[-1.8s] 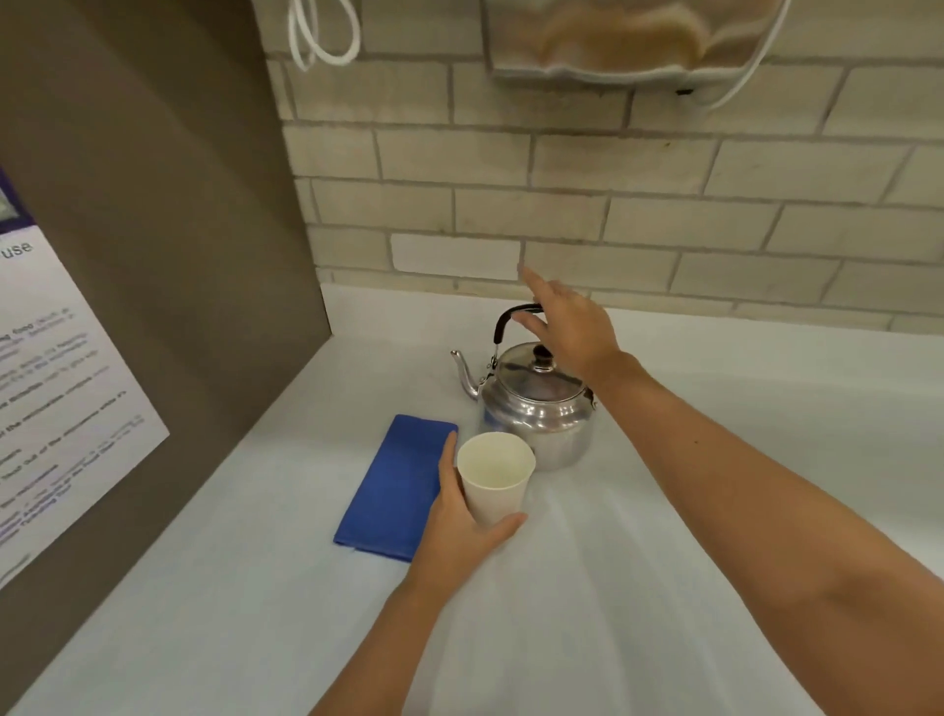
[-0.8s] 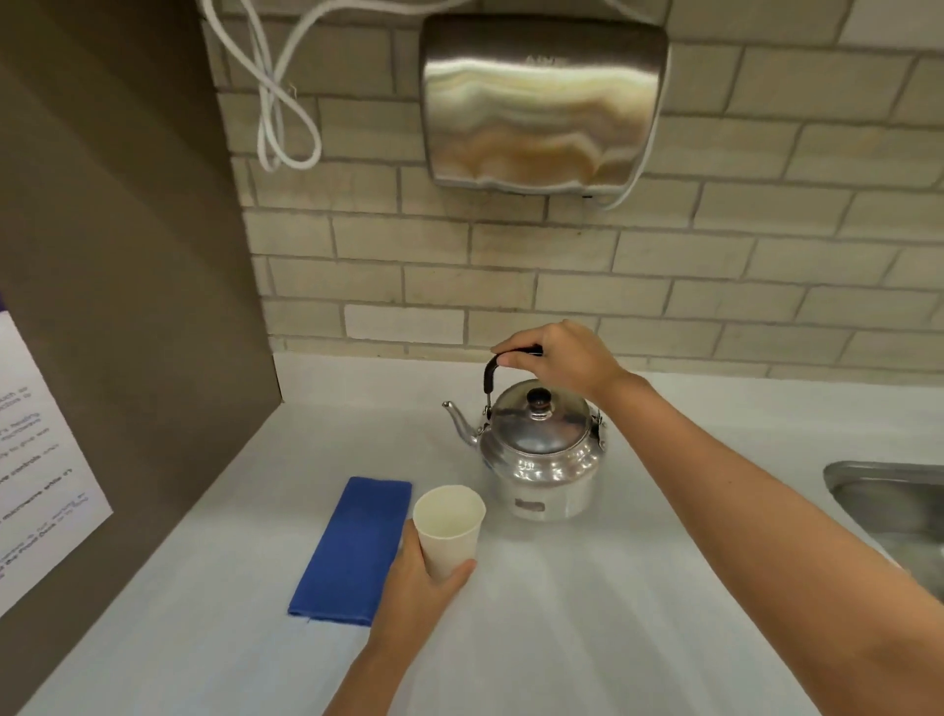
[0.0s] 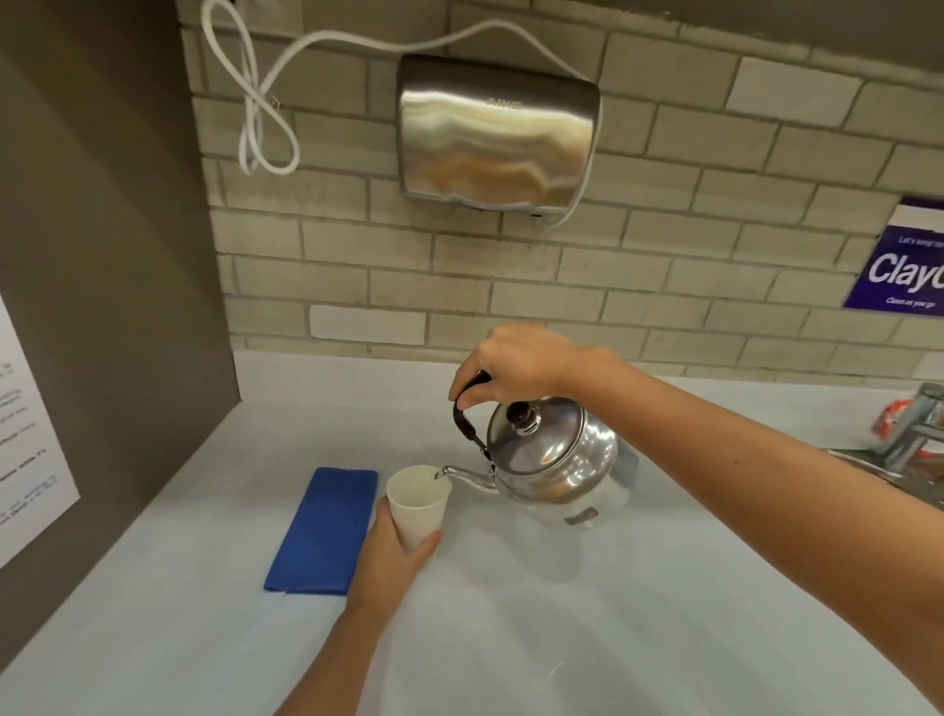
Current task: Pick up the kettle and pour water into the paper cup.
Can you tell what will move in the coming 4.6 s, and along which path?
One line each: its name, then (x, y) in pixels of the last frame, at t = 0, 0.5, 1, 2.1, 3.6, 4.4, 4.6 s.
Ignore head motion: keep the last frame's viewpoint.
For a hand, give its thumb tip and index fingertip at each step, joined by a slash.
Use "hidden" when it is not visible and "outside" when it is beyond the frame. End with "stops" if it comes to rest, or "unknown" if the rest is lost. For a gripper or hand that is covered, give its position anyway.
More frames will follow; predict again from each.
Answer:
silver kettle with black handle: (555, 453) (545, 454) (546, 451) (551, 442) (549, 439) (549, 446) (515, 433)
right hand: (456, 402)/(449, 394) (437, 407)/(431, 401) (436, 406)/(430, 398) (438, 400)/(432, 393) (435, 398)/(430, 391) (482, 367)/(472, 361) (473, 344)/(465, 340)

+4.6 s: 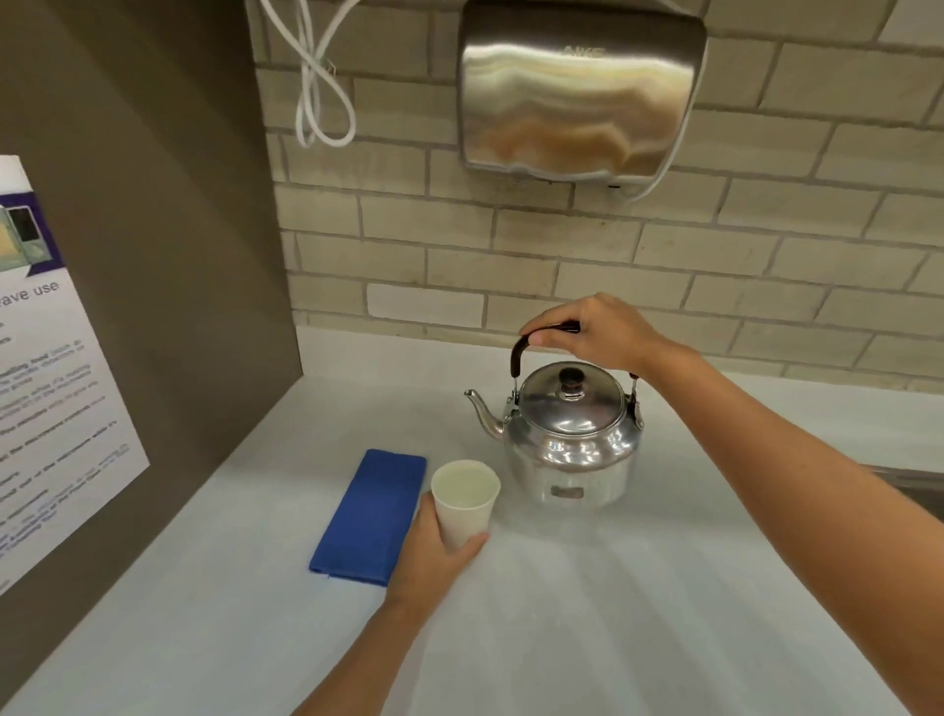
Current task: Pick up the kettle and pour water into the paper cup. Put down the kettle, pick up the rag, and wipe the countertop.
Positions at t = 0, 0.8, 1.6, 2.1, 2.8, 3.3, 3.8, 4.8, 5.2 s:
silver kettle with black handle: (572, 435) (503, 444) stops
folded blue rag: (370, 514) (370, 514) (379, 513) (329, 525) (325, 644) (568, 677) (576, 595) (577, 596) (359, 661)
left hand: (490, 533)/(448, 488) (487, 535)/(445, 489) (389, 484)/(395, 458) (349, 497)/(358, 466) (343, 601)/(328, 554) (583, 628)/(548, 573) (599, 560)/(578, 516) (604, 561)/(577, 517) (391, 614)/(365, 563)
right hand: (529, 336)/(520, 331) (480, 359)/(474, 355) (536, 567)/(538, 535) (542, 574)/(544, 543) (561, 585)/(553, 554) (638, 570)/(616, 545) (653, 565)/(629, 543) (654, 574)/(642, 552) (615, 577)/(635, 556)

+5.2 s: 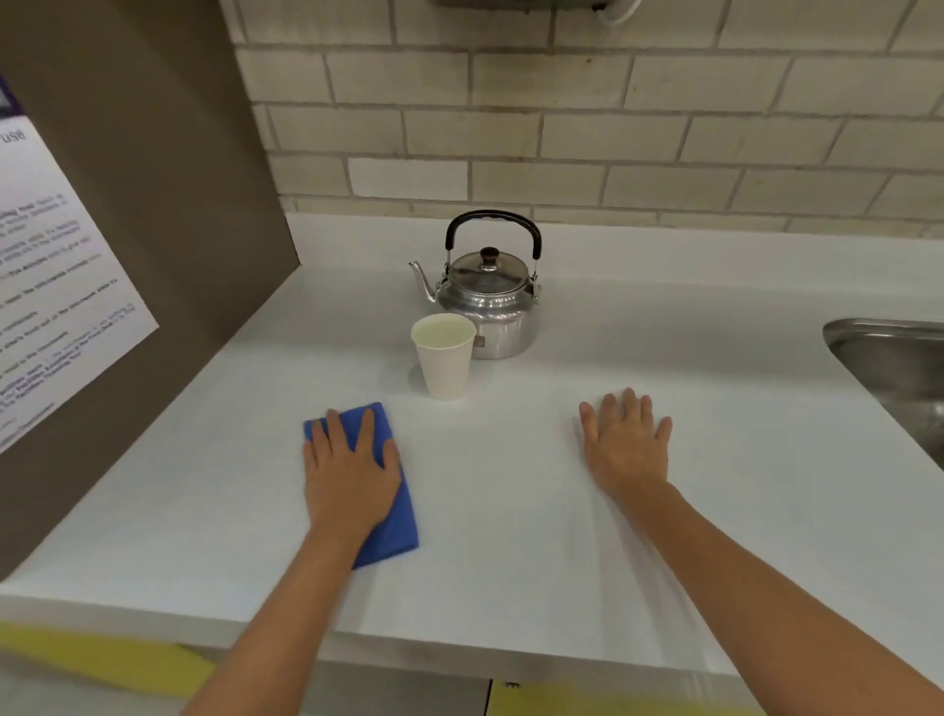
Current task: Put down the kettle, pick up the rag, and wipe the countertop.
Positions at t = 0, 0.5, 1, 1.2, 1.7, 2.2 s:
folded blue rag: (361, 480) (483, 507) (354, 437) (312, 451) (371, 376) (366, 386)
left hand: (384, 440)/(359, 404) (503, 461)/(485, 417) (371, 399)/(350, 370) (329, 412)/(314, 377) (394, 350)/(390, 325) (392, 358)/(391, 331)
right hand: (587, 410)/(611, 397) (547, 401)/(561, 389) (530, 393)/(541, 378) stops

